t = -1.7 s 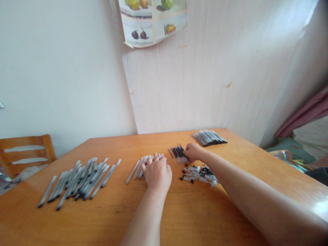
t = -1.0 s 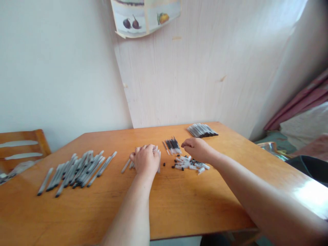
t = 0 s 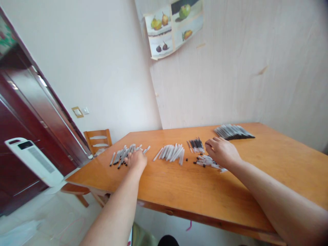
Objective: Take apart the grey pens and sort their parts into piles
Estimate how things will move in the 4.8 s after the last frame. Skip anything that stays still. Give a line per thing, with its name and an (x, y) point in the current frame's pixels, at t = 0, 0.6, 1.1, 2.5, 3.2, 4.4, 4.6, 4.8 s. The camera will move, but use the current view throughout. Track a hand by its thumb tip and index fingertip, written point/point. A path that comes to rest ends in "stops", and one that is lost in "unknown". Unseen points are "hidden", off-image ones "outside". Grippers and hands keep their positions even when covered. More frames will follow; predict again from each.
grey pen (barrel): (146, 151) (146, 153) (184, 140) (190, 142) (188, 139) (184, 141) stops
left hand: (144, 154)/(143, 153) (144, 157)/(143, 159) (177, 147)/(177, 147) (187, 144)/(192, 146) (191, 142)/(190, 142) stops
right hand: (208, 145)/(208, 148) (208, 145)/(209, 147) (208, 137)/(204, 141) (209, 154)/(212, 155) (197, 149)/(197, 156) (198, 148)/(199, 155) stops

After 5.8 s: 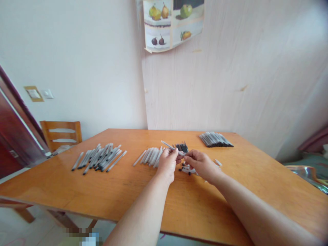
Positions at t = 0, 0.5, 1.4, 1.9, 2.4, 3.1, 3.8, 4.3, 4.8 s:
grey pen (barrel): (172, 148) (167, 150) (154, 144) (174, 149) (174, 152) (174, 154) hidden hidden hidden
left hand: (179, 148)/(177, 151) (174, 148)/(173, 152) (161, 143)/(162, 147) (175, 156)/(173, 157) (175, 159)/(173, 156) (173, 161)/(173, 158) (167, 159)/(163, 152) (166, 158)/(164, 152) (155, 151)/(153, 147)
right hand: (185, 157)/(186, 161) (194, 160)/(195, 161) (199, 151)/(200, 156) (198, 151)/(199, 155) (196, 157)/(197, 162) (199, 154)/(199, 157) (200, 153)/(200, 156) stops

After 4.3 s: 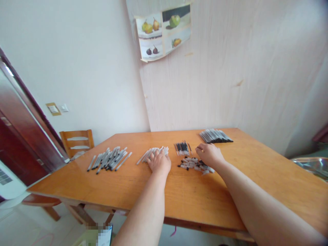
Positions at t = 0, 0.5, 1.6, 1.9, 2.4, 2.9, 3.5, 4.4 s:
grey pen (barrel): (124, 161) (124, 161) (124, 161) (124, 161) (126, 162) (174, 147) (192, 146) (184, 148)
left hand: (167, 157)/(165, 151) (156, 150)/(154, 148) (148, 160)/(148, 157) (125, 165)/(125, 163) (124, 166)/(124, 168) (168, 154)/(168, 151) (186, 153)/(186, 151) (183, 151)/(186, 156)
right hand: (197, 149)/(199, 152) (198, 148)/(199, 151) (199, 148)/(199, 151) (197, 149)/(198, 151) (197, 149)/(198, 151) (191, 141)/(187, 147) (196, 139)/(197, 144) (204, 138)/(203, 142)

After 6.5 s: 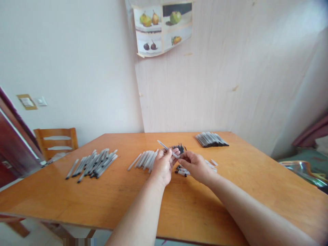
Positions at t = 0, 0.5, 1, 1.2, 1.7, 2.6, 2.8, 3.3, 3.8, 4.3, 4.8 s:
grey pen (barrel): (168, 150) (168, 150) (167, 151) (166, 151) (165, 153) (165, 153) (162, 151) (144, 144) (150, 144) (142, 152) hidden
black ink refill: hidden hidden hidden hidden hidden hidden (173, 156) (185, 148) (192, 152) stops
left hand: (172, 149)/(170, 150) (172, 149)/(170, 151) (172, 149)/(169, 151) (172, 149)/(168, 152) (170, 150)/(167, 154) (169, 150)/(167, 153) (166, 148)/(164, 152) (148, 145)/(149, 147) (152, 149)/(150, 145) (140, 156)/(141, 153) (141, 158)/(142, 156)
right hand: (179, 160)/(181, 162) (179, 157)/(181, 164) (177, 159)/(180, 162) (179, 157)/(180, 163) (179, 163)/(180, 163) (179, 160)/(181, 166) (180, 160)/(182, 167) (193, 152)/(196, 158) (191, 152)/(191, 155) (195, 150)/(196, 153) (205, 150)/(202, 150)

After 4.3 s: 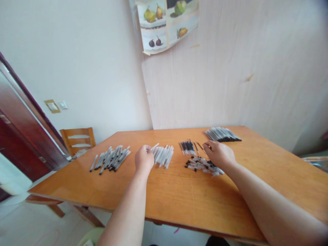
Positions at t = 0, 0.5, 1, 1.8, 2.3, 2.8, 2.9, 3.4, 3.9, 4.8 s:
grey pen (barrel): hidden hidden hidden (127, 160) (176, 145) (201, 147) (202, 147) (183, 146) (180, 145) (179, 143)
left hand: (151, 151)/(151, 149) (152, 154)/(152, 152) (123, 155)/(123, 154) (123, 166)/(121, 168) (168, 152)/(169, 153) (199, 152)/(198, 157) (200, 152)/(200, 158) (183, 147)/(187, 149) (180, 146)/(184, 146) (183, 145)/(183, 146)
right hand: (205, 145)/(205, 149) (214, 146)/(212, 145) (209, 147)/(208, 146) (208, 147)/(208, 146) (203, 139)/(198, 142) (208, 136)/(209, 142) (207, 136)/(208, 142) (202, 146)/(203, 149) (198, 157)/(198, 159) (190, 154)/(192, 159)

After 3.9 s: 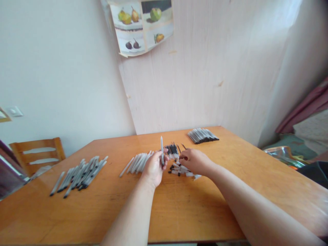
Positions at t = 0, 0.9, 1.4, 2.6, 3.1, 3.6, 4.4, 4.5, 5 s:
grey pen (barrel): (162, 150) (161, 148) (160, 148) (159, 149) (159, 149) (160, 151) (158, 154) (159, 153) (136, 149)
left hand: (163, 152)/(167, 151) (165, 151)/(165, 151) (165, 150)/(165, 151) (166, 150)/(165, 152) (165, 151)/(164, 152) (166, 151)/(165, 153) (164, 152)/(163, 155) (165, 152)/(164, 155) (145, 147)/(145, 151)
right hand: (181, 161)/(182, 163) (173, 159)/(174, 164) (172, 154)/(173, 162) (173, 153)/(175, 160) (171, 158)/(175, 159) (173, 156)/(176, 162) (179, 158)/(182, 161) (176, 158)/(179, 163) (185, 152)/(187, 156)

